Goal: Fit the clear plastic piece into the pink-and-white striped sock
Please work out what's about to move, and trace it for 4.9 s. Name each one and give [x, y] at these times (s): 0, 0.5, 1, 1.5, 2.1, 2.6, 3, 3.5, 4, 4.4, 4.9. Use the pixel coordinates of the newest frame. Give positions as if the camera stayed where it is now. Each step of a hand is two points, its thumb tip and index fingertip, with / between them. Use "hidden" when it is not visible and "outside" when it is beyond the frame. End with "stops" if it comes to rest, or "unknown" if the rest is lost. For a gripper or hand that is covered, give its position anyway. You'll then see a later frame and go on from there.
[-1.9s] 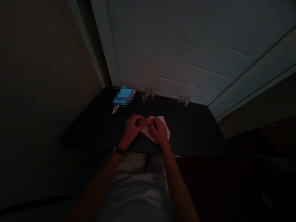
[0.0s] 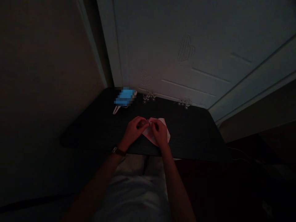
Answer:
left hand: [149, 125]/[148, 122] [147, 124]/[146, 122] [148, 125]/[149, 123] [149, 126]/[149, 123] [149, 127]/[149, 124] [149, 127]/[149, 124] [149, 127]/[149, 124] [148, 126]/[149, 126] [148, 126]/[149, 127] [149, 128]/[151, 128] [145, 125]/[149, 122]

